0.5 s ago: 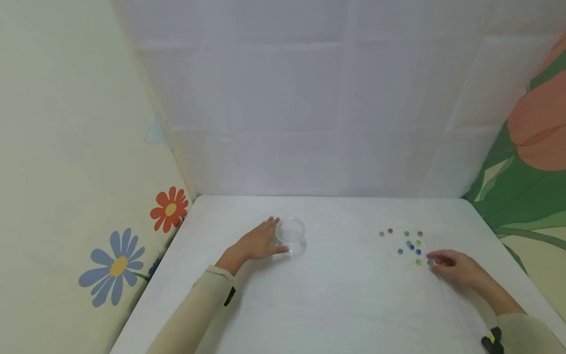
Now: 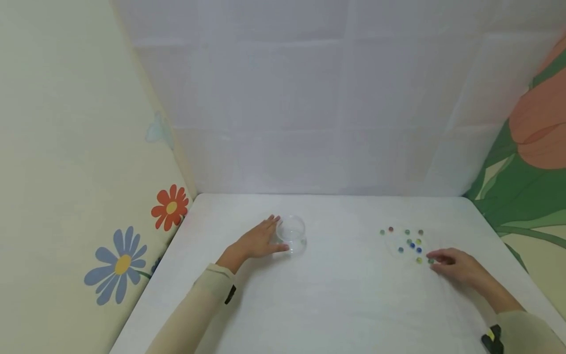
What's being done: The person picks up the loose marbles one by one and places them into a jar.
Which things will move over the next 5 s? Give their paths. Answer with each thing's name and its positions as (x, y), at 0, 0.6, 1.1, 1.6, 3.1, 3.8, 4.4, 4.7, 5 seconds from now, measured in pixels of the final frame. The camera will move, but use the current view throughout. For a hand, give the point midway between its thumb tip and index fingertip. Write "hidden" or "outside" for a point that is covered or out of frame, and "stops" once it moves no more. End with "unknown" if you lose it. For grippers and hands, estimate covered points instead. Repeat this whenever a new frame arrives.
green glass marble: (431, 261) (431, 259) (425, 252) (418, 242) (387, 221) (373, 217) (359, 215) (353, 214) (346, 212)
right hand: (420, 261) (421, 259) (413, 250) (406, 242) (376, 221) (361, 217) (348, 216) (341, 214) (334, 214)

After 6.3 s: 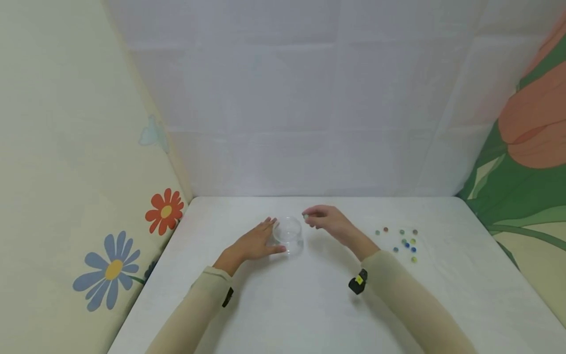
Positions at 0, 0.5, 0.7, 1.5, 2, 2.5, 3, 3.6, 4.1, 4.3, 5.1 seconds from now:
green glass marble: (306, 216) (298, 218) (295, 217) hidden hidden (277, 237) stops
right hand: (295, 217) (286, 219) (284, 219) (284, 218) (298, 217) (314, 218) (339, 215) (376, 221) (392, 231) (400, 235) (409, 235)

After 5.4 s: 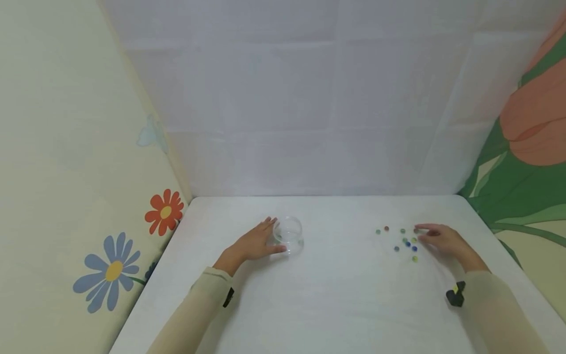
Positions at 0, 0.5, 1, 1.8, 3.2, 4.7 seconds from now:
dark brownish glass marble: (416, 230) (418, 230) (420, 230) (411, 227) (380, 221) (344, 220)
right hand: (410, 232) (410, 232) (412, 231) (400, 226) (368, 219) (333, 222)

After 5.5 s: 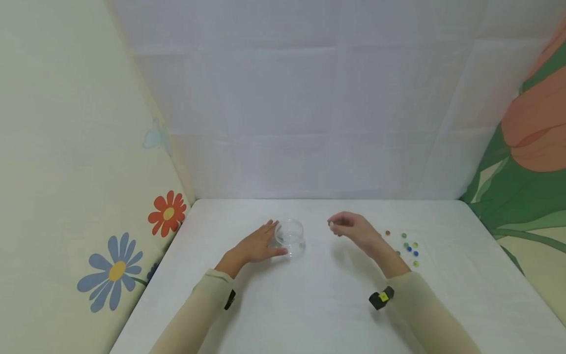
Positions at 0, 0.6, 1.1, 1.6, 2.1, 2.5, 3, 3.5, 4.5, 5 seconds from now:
dark brownish glass marble: (332, 223) (321, 225) (315, 225) (305, 224) (297, 224) (293, 229) (287, 235) stops
right hand: (320, 224) (311, 226) (304, 226) (293, 225) (286, 226) (287, 224) (295, 221) (310, 221) (352, 225) (376, 230)

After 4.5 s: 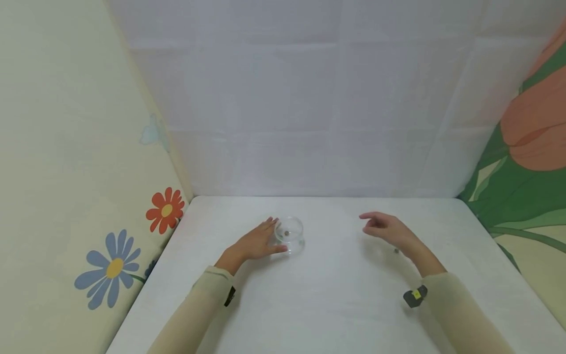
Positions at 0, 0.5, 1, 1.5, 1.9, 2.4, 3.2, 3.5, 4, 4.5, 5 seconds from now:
right hand: (352, 223) (375, 228) (396, 230) (406, 236) (407, 239) (406, 242) (405, 243) (406, 243) (407, 243) (407, 242) (402, 232)

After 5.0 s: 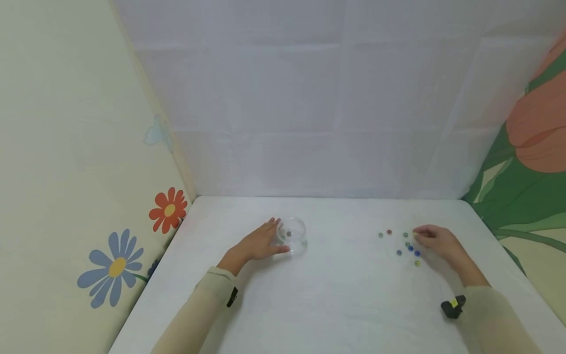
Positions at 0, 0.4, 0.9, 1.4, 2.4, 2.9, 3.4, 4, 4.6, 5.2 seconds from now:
yellow glass marble: (416, 233) (409, 223) (401, 216) (392, 215) (368, 213) (361, 215) (351, 215) (336, 217) (317, 219) (306, 221)
right hand: (405, 234) (398, 221) (390, 214) (380, 214) (358, 214) (351, 216) (341, 216) (327, 217) (307, 221) (296, 222)

